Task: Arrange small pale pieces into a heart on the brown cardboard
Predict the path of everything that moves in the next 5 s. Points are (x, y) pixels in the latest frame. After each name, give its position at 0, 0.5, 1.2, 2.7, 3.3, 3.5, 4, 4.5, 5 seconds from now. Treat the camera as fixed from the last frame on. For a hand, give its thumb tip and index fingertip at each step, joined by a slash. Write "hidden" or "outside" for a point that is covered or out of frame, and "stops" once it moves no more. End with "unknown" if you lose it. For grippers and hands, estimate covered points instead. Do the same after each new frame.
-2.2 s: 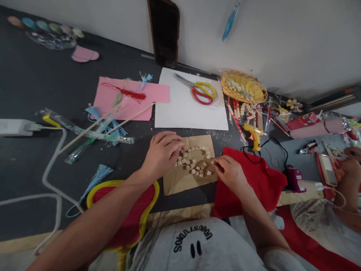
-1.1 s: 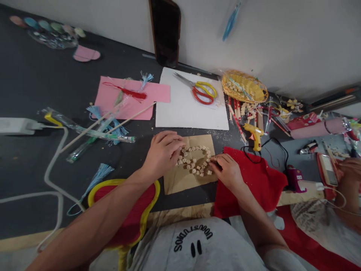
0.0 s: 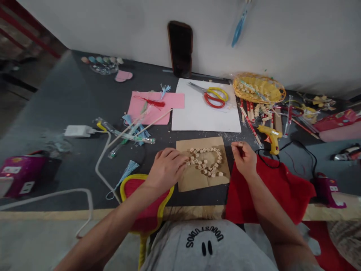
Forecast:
small pale wooden piece: hidden (186, 170) (186, 178) stops
left hand: (185, 163)/(187, 161) (184, 168)/(185, 168) (191, 151)/(195, 149) (192, 151)/(192, 152) (191, 148)/(192, 150) (191, 148)/(193, 149) (192, 149)/(192, 150) (192, 149)/(193, 148) (185, 151)/(186, 151)

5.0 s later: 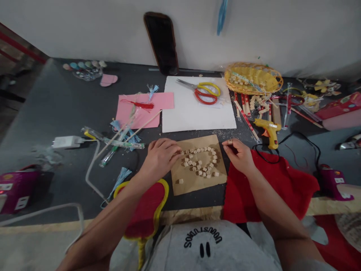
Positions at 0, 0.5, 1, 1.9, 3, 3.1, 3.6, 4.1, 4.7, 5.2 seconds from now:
left hand: (179, 153)/(180, 153) (181, 154)/(182, 152) (182, 152)/(183, 152) (181, 165)/(182, 166) (179, 155)/(178, 156) (178, 155)/(179, 156) (177, 156)/(179, 155) (178, 157)/(180, 158) (178, 160)/(185, 160) (183, 160)/(185, 160)
right hand: (226, 146)/(223, 147) (225, 146)/(223, 147) (226, 146)/(222, 146) (226, 146)/(223, 147) (225, 146)/(222, 147) (225, 146)/(222, 147) (202, 162)/(196, 158) (192, 165)/(190, 163) (194, 163)/(193, 162) (193, 168)/(193, 167)

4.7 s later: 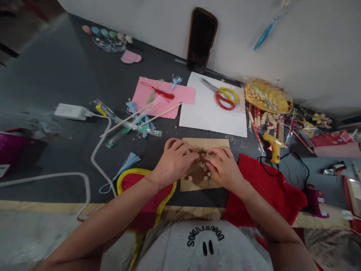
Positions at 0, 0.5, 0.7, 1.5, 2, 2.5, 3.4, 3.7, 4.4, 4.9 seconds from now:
left hand: (192, 156)/(197, 157) (196, 157)/(198, 157) (194, 154)/(195, 154) (192, 152)/(193, 153) (192, 153)/(194, 153) (191, 152)/(192, 154) (186, 156)/(193, 156) (190, 159)/(196, 157) (188, 152)/(191, 152) (189, 154)/(190, 152)
right hand: (207, 162)/(204, 161) (204, 167)/(202, 166) (205, 167)/(202, 166) (205, 162)/(203, 159) (208, 162)/(206, 161) (203, 164)/(202, 162) (200, 163)/(200, 162) (200, 163)/(200, 162) (231, 160)/(232, 157) (222, 161)/(220, 158)

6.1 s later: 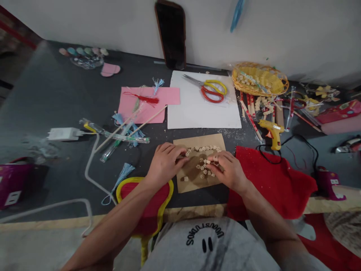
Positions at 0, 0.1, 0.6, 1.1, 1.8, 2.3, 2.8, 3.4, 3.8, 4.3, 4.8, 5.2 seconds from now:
small pale wooden piece: hidden hidden hidden hidden hidden hidden hidden hidden (193, 166) (193, 166) (199, 165) (202, 162)
left hand: (186, 156)/(184, 154) (188, 157)/(185, 155) (189, 170)/(194, 167) (181, 162)/(184, 160) (179, 160)/(180, 159) (181, 158)/(182, 159) (179, 159)/(180, 158) (175, 133)/(179, 125) (173, 135)/(181, 126) (174, 134)/(182, 127) (191, 172)/(204, 163) (201, 171)/(203, 169)
right hand: (207, 164)/(207, 162) (206, 165)/(205, 162) (198, 172)/(194, 168) (205, 167)/(199, 167) (202, 169)/(200, 170) (202, 169)/(200, 170) (205, 168)/(201, 167) (199, 170)/(200, 167) (194, 167)/(193, 167) (195, 167)/(193, 167) (202, 168)/(202, 165) (202, 166)/(204, 160)

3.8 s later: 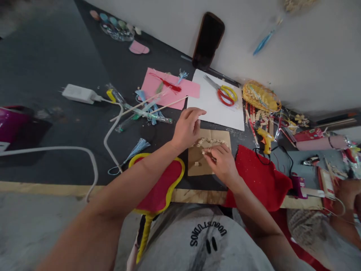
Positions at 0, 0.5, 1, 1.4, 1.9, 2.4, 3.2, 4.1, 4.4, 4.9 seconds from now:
small pale wooden piece: (204, 153) (203, 153) (215, 149) (219, 147) (210, 129) (213, 136) hidden hidden hidden hidden
small pale wooden piece: hidden hidden hidden hidden (243, 141) (203, 153) hidden hidden hidden hidden
left hand: (195, 121)/(205, 115) (196, 121)/(205, 116) (211, 153)/(220, 149) (217, 154)/(218, 154) (214, 131)/(213, 128) (217, 138)/(215, 136) (205, 128)/(205, 133) stops
right hand: (205, 154)/(203, 154) (205, 154)/(204, 154) (218, 152)/(218, 150) (220, 149)/(221, 146) (243, 144)/(245, 141) (205, 154)/(206, 154) (210, 147)/(207, 147) (206, 146)/(207, 148) (207, 143)/(207, 145) (207, 147)/(208, 147)

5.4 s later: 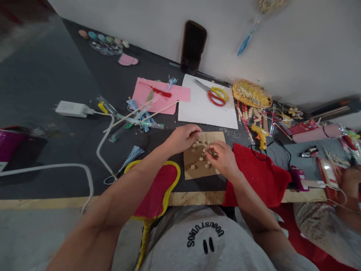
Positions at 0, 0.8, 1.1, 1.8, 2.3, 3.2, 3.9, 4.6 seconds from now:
small pale wooden piece: hidden (239, 147) (234, 157) (228, 151) (226, 153) (223, 154) (222, 155) hidden
left hand: (199, 133)/(200, 136) (201, 135)/(202, 135) (210, 140)/(210, 140) (190, 154)/(191, 154) (192, 153)/(191, 155) (200, 158)/(198, 157) (193, 155)/(192, 154) (188, 166)/(189, 166)
right hand: (206, 151)/(205, 150) (240, 150)/(238, 144) (235, 160)/(234, 157) (229, 153)/(227, 152) (227, 156)/(224, 156) (224, 157)/(221, 158) (223, 157)/(219, 155) (201, 158)/(200, 159)

